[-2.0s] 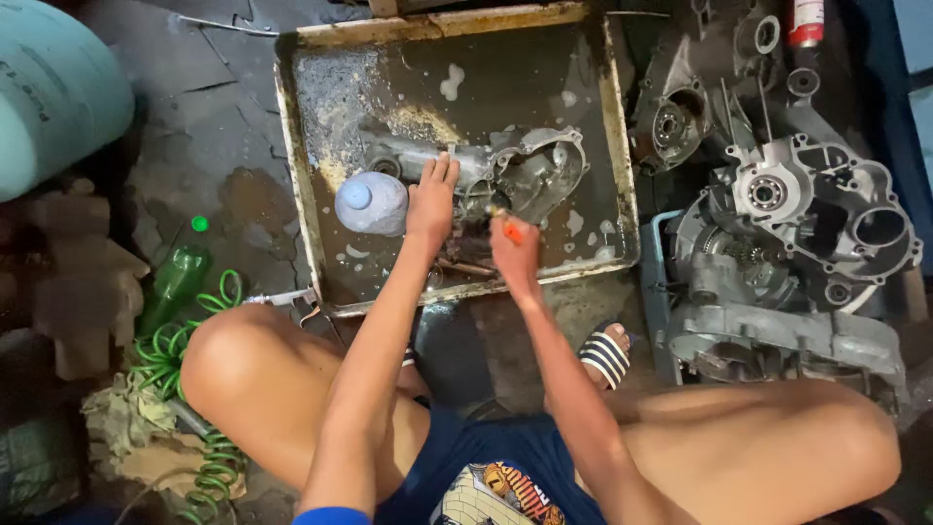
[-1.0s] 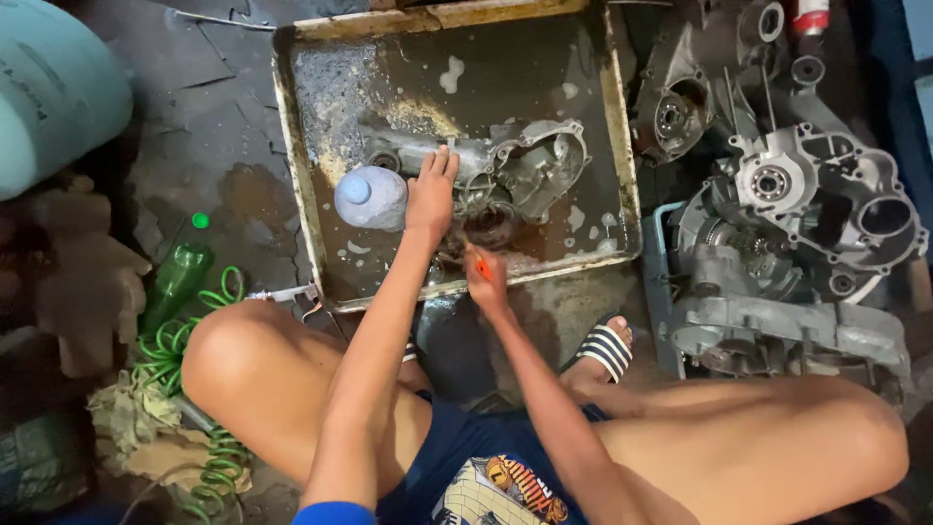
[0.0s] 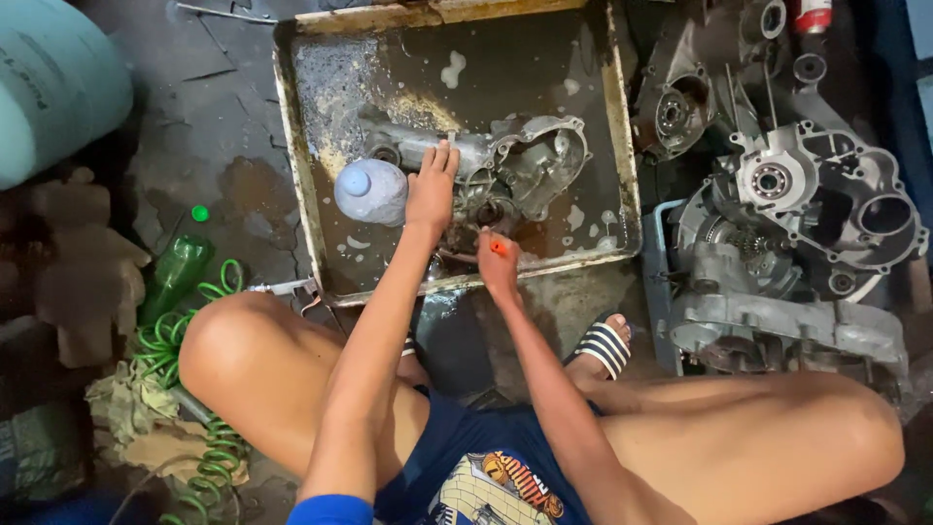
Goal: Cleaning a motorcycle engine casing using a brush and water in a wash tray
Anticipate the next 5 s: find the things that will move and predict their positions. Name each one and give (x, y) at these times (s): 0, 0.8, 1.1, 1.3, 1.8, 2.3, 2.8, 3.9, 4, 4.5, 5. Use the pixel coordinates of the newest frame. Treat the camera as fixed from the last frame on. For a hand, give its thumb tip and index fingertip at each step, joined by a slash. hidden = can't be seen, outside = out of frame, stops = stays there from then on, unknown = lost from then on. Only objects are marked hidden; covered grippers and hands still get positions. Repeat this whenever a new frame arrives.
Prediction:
orange-handled paintbrush: (493, 241) (501, 246) (496, 245) (496, 251) (502, 248) (511, 239) (517, 233) (492, 246) (493, 240) (502, 237) (521, 236)
right hand: (486, 230)/(479, 250) (495, 238)/(496, 261) (492, 238)/(486, 249) (484, 238)/(480, 251) (491, 240)/(487, 257) (505, 234)/(501, 255) (508, 233)/(504, 250) (492, 240)/(487, 254) (483, 233)/(490, 254) (494, 227)/(493, 249) (507, 236)/(505, 252)

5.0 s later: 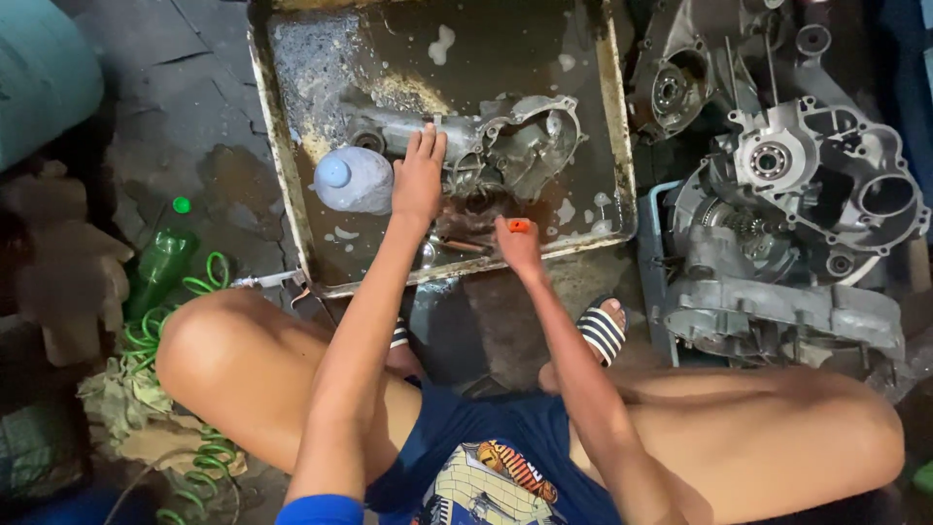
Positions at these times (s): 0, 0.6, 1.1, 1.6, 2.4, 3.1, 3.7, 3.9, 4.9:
orange-handled paintbrush: (512, 223) (512, 222) (496, 228) (499, 230) (496, 235) (501, 237) (508, 237) (496, 240) (511, 235)
left hand: (430, 175)/(442, 135) (430, 176)/(441, 137) (429, 179)/(441, 138) (435, 193)/(440, 137) (437, 198)/(440, 137) (430, 183)/(441, 136) (431, 186)/(442, 137) (432, 188)/(442, 136) (436, 195)/(442, 137)

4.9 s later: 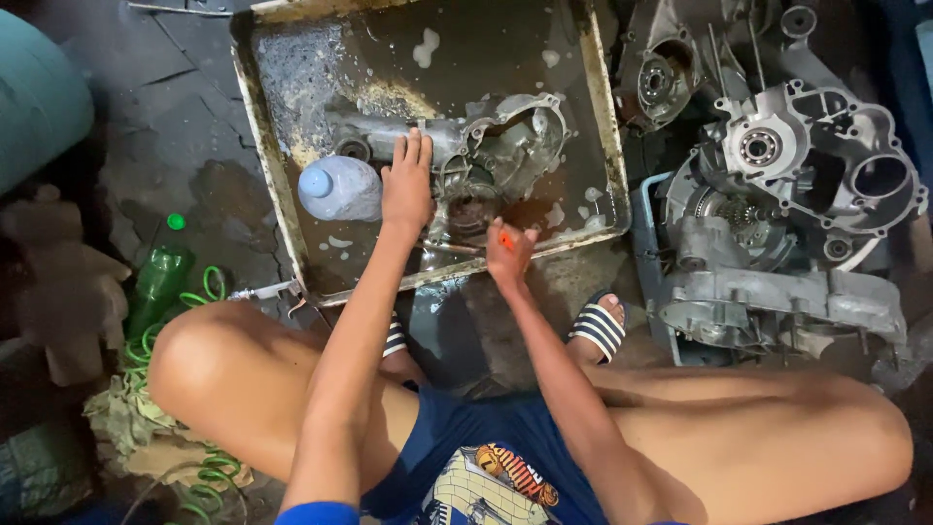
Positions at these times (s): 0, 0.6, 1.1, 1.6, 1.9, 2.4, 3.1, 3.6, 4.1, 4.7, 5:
orange-handled paintbrush: (501, 233) (496, 239) (496, 224) (482, 242) (477, 236) (494, 240) (482, 248) (497, 236) (486, 227) (500, 242) (487, 247)
right hand: (498, 219)/(496, 246) (484, 231)/(489, 252) (492, 212)/(490, 231) (471, 235)/(475, 249) (467, 233)/(469, 239) (486, 231)/(486, 246) (472, 248)/(476, 249) (489, 230)/(493, 241) (478, 217)/(482, 229) (491, 232)/(493, 243) (481, 237)/(483, 246)

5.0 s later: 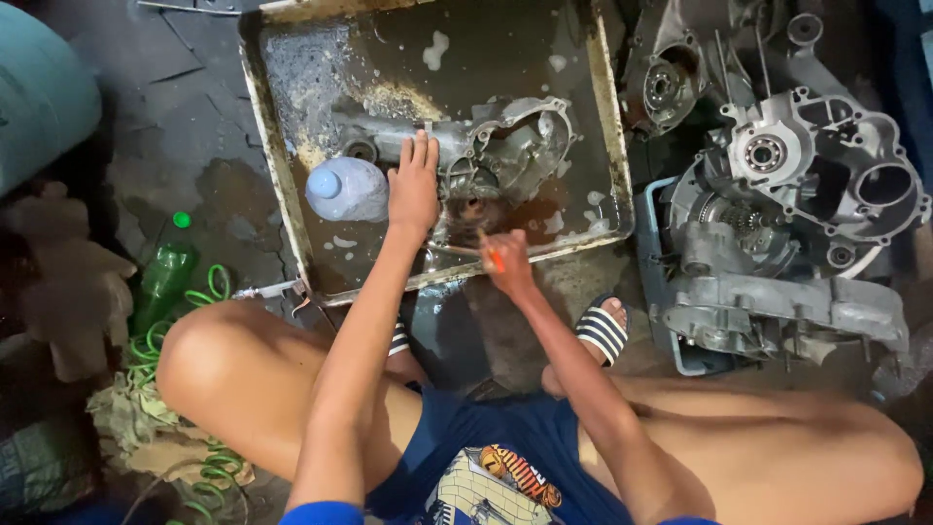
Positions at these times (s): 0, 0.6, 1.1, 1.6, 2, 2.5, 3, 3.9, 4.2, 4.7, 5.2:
orange-handled paintbrush: (490, 249) (499, 241) (491, 234) (502, 249) (504, 250) (517, 233) (518, 234) (509, 248) (507, 263) (509, 184) (514, 164)
right hand: (484, 239)/(486, 248) (491, 230)/(493, 245) (483, 225)/(484, 237) (487, 245)/(488, 253) (490, 244)/(496, 253) (511, 220)/(512, 243) (510, 225)/(506, 248) (504, 253)/(503, 236) (494, 260)/(493, 264) (514, 185)/(494, 195) (502, 155)/(493, 175)

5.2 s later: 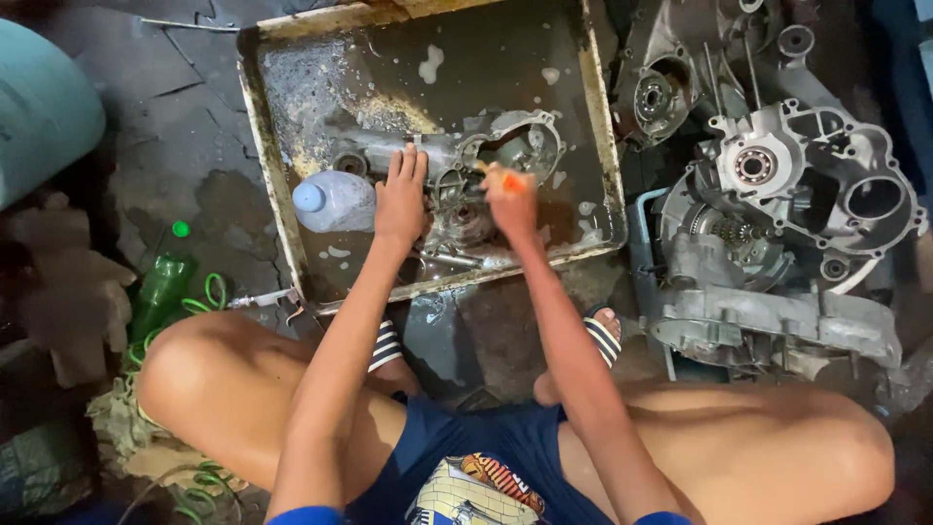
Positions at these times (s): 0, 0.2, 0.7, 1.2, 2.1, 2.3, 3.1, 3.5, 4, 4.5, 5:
orange-handled paintbrush: (501, 178) (511, 173) (500, 180) (491, 173) (460, 224) (457, 231) (459, 222) (463, 219) (476, 199) (464, 193) (470, 187)
left hand: (423, 203)/(421, 156) (424, 202)/(422, 155) (424, 208)/(421, 155) (416, 202)/(421, 155) (417, 175)/(425, 164) stops
right hand: (489, 169)/(480, 189) (503, 164)/(491, 182) (488, 174)/(483, 201) (479, 167)/(474, 153) (446, 214)/(438, 210) (441, 221)/(434, 226) (453, 209)/(442, 200) (455, 212)/(448, 214) (460, 191)/(450, 198) (448, 195)/(456, 216) (450, 193)/(459, 208)

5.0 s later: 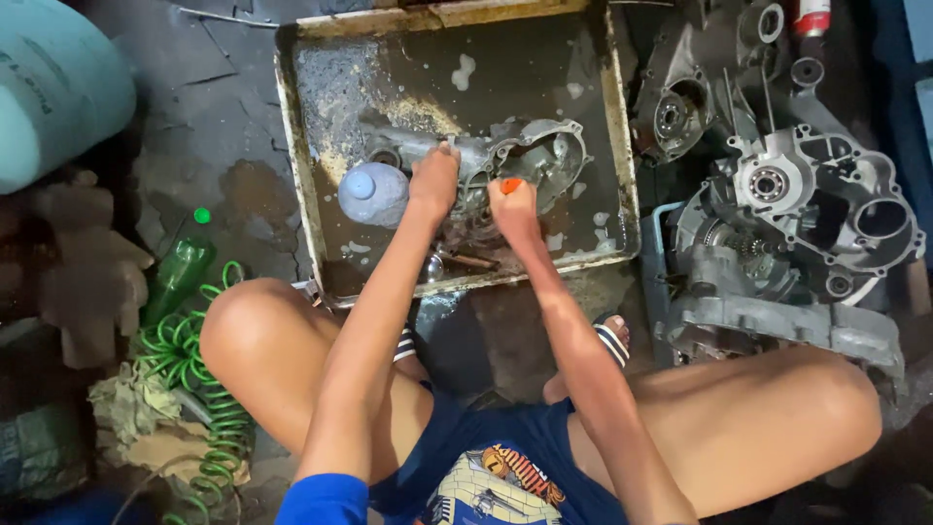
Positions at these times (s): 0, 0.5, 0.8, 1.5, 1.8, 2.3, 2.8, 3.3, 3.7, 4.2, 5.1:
orange-handled paintbrush: (506, 185) (495, 186) (499, 189) (504, 191) (503, 196) (510, 198) (523, 222) (530, 219) (517, 217) (510, 195) (504, 202)
left hand: (445, 171)/(455, 160) (447, 170)/(456, 159) (448, 167)/(455, 161) (451, 166)/(456, 158) (452, 165)/(457, 155) (449, 165)/(454, 155) (453, 167)/(454, 158) (454, 159)/(454, 158) (456, 155)/(457, 153) (457, 151)/(454, 154) (456, 144)/(452, 153)
right hand: (486, 190)/(494, 206) (484, 181)/(488, 202) (483, 191)/(490, 208) (494, 187)/(493, 206) (484, 190)/(494, 205) (495, 198)/(499, 217) (506, 206)/(497, 213) (522, 201)/(507, 211) (506, 203)/(491, 214) (498, 188)/(498, 206) (488, 188)/(488, 210)

